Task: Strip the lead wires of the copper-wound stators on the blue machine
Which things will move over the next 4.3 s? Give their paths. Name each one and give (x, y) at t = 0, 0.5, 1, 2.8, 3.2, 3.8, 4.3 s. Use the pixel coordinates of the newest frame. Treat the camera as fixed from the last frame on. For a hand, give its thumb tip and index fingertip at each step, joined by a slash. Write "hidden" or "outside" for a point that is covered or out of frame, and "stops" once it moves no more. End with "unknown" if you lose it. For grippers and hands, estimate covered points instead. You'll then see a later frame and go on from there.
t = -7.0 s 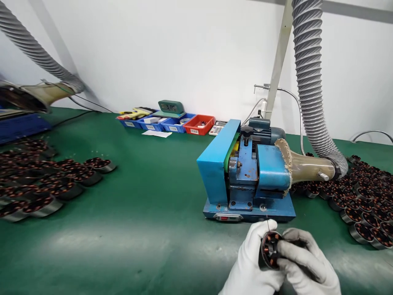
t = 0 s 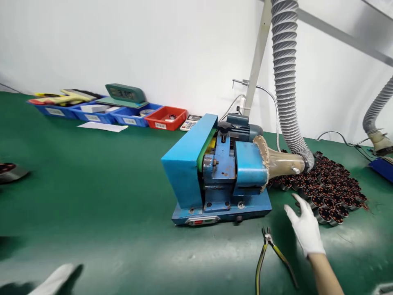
copper-wound stator: hidden (289, 213) (257, 278) (253, 259) (251, 267) (251, 264) (247, 205)
right hand: (287, 205)/(290, 196) (282, 215)/(281, 216) (265, 256)/(260, 243) (271, 242)/(270, 241) (265, 249)/(262, 246) (288, 213)/(280, 211) (243, 208)/(247, 198)

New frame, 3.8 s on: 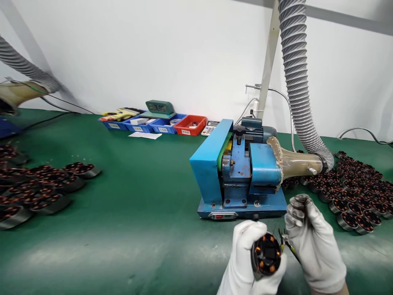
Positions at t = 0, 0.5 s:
copper-wound stator: (266, 254) (262, 202)
left hand: (273, 257)/(263, 229) (270, 203)/(255, 197)
right hand: (301, 210)/(293, 208) (258, 205)/(262, 195)

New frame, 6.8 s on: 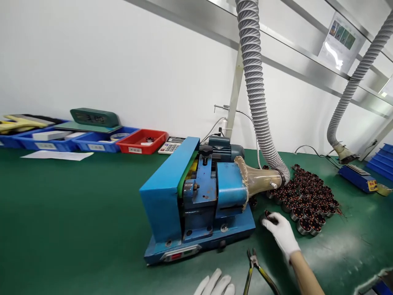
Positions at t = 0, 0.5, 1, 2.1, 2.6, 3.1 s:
copper-wound stator: (270, 218) (244, 282) (238, 273) (238, 250) (229, 283) hidden
right hand: (262, 218)/(264, 222) (256, 269)/(254, 252) (262, 235)/(257, 230) (228, 253)/(231, 234) (277, 245)/(268, 239) (272, 241)/(264, 241)

